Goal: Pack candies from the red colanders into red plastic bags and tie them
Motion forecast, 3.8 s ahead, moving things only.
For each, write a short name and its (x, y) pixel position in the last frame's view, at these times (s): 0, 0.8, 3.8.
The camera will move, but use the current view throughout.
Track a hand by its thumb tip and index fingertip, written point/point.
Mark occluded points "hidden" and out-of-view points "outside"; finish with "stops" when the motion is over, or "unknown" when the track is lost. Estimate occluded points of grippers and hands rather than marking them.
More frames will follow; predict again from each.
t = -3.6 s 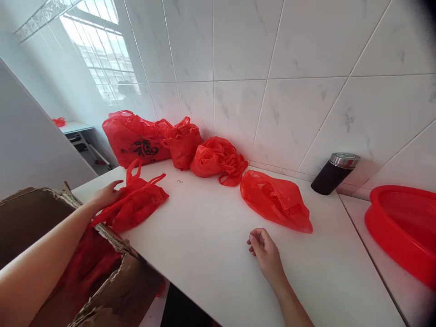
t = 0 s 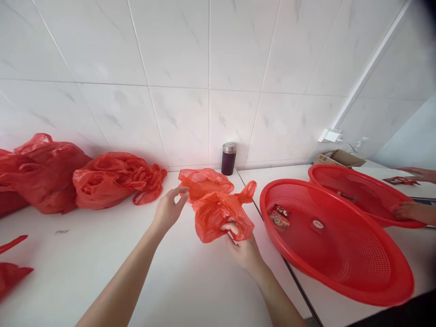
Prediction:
thin red plastic bag: (221, 217) (176, 272) (174, 317)
handful of wrapped candies: (279, 216) (279, 216) (196, 282)
left hand: (190, 201)/(191, 197) (124, 258)/(137, 243) (146, 302)/(142, 243)
right hand: (227, 235)/(219, 230) (215, 245)/(212, 240) (200, 294)/(198, 287)

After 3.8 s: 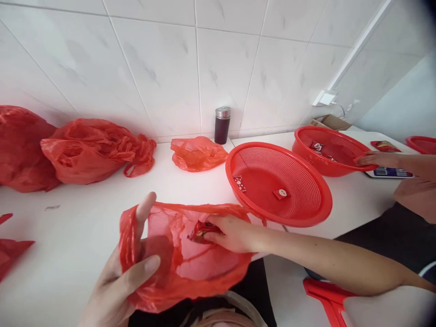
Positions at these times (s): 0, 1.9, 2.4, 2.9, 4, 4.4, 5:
thin red plastic bag: (187, 254) (164, 256) (149, 244) (126, 226) (153, 217) (133, 242) (139, 221)
small red wrapped candies: (281, 193) (175, 244) hidden hidden hidden hidden hidden
left hand: (159, 246)/(143, 205) (125, 262)/(116, 235) unknown
right hand: (206, 239)/(203, 235) (176, 252)/(164, 243) (208, 161)/(203, 154) (201, 120)/(203, 109) (135, 128)/(133, 123) (59, 167)/(56, 158) (143, 172)/(139, 169)

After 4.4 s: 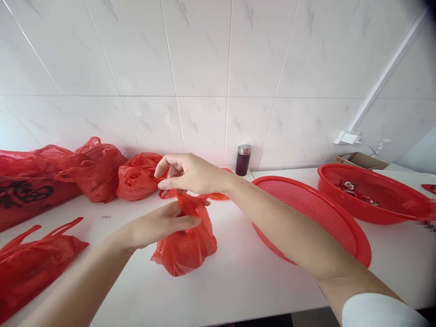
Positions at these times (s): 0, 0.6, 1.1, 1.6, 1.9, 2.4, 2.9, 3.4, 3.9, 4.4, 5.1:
thin red plastic bag: (185, 243) (174, 232) (191, 244) (193, 229) (200, 224) (198, 237) (201, 230) (205, 227) (207, 224) (207, 226) (207, 222)
right hand: (160, 188)/(157, 182) (197, 195)/(192, 193) (194, 208)/(194, 211) (196, 197)/(201, 212) (222, 187)/(221, 198) (211, 208)/(208, 214) (218, 206)/(218, 212) (215, 209)/(215, 213) (225, 206)/(220, 202) (215, 213)/(210, 214) (218, 212)/(214, 210)

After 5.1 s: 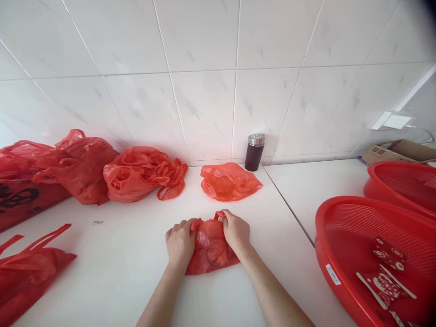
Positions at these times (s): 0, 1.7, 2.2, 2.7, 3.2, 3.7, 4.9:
thin red plastic bag: (211, 245) (158, 269) outside (63, 319) stops
thin red plastic bag: (230, 182) (230, 182) (230, 182) (227, 184) (238, 254) (224, 293) (234, 309)
red plastic colander: (383, 268) (383, 268) (383, 268) (383, 268) (383, 268) outside (365, 234)
left hand: (194, 224)/(199, 223) (159, 237)/(149, 244) outside (180, 267)/(182, 257) (209, 245)/(211, 236) (187, 274)/(184, 268) unknown
right hand: (226, 218)/(220, 216) (240, 209)/(238, 207) (235, 212)/(234, 211) (224, 213)/(223, 202) (244, 287)/(231, 264) outside/(385, 321) (290, 314)/(263, 266)

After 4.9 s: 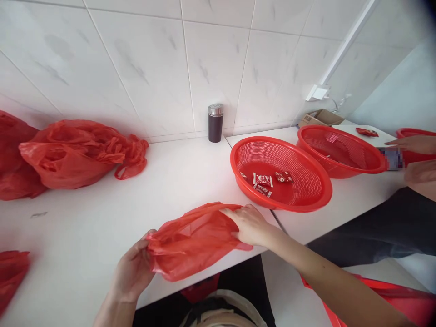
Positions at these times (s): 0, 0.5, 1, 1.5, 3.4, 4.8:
thin red plastic bag: (196, 240) (198, 233) (197, 238) (226, 260) (216, 227) hidden
handful of red and white candy packets: (262, 183) (262, 183) (262, 183) (262, 186) (198, 238) (198, 238)
handful of small red candies: (283, 177) (283, 177) (283, 177) (283, 177) (283, 177) (263, 168)
right hand: (236, 232)/(219, 210) (224, 237)/(216, 213) (227, 228)/(217, 208) (260, 196)/(241, 177) (268, 195)/(265, 194) (260, 178)/(259, 175)

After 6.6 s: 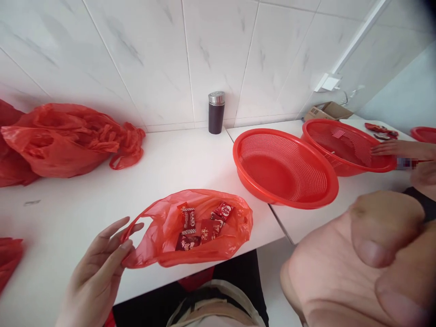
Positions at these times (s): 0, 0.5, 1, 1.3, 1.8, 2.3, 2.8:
thin red plastic bag: (193, 228) (192, 225) (194, 224) (194, 224) (207, 226) (203, 238) (167, 215)
red plastic colander: (285, 168) (285, 168) (275, 164) (276, 151) stops

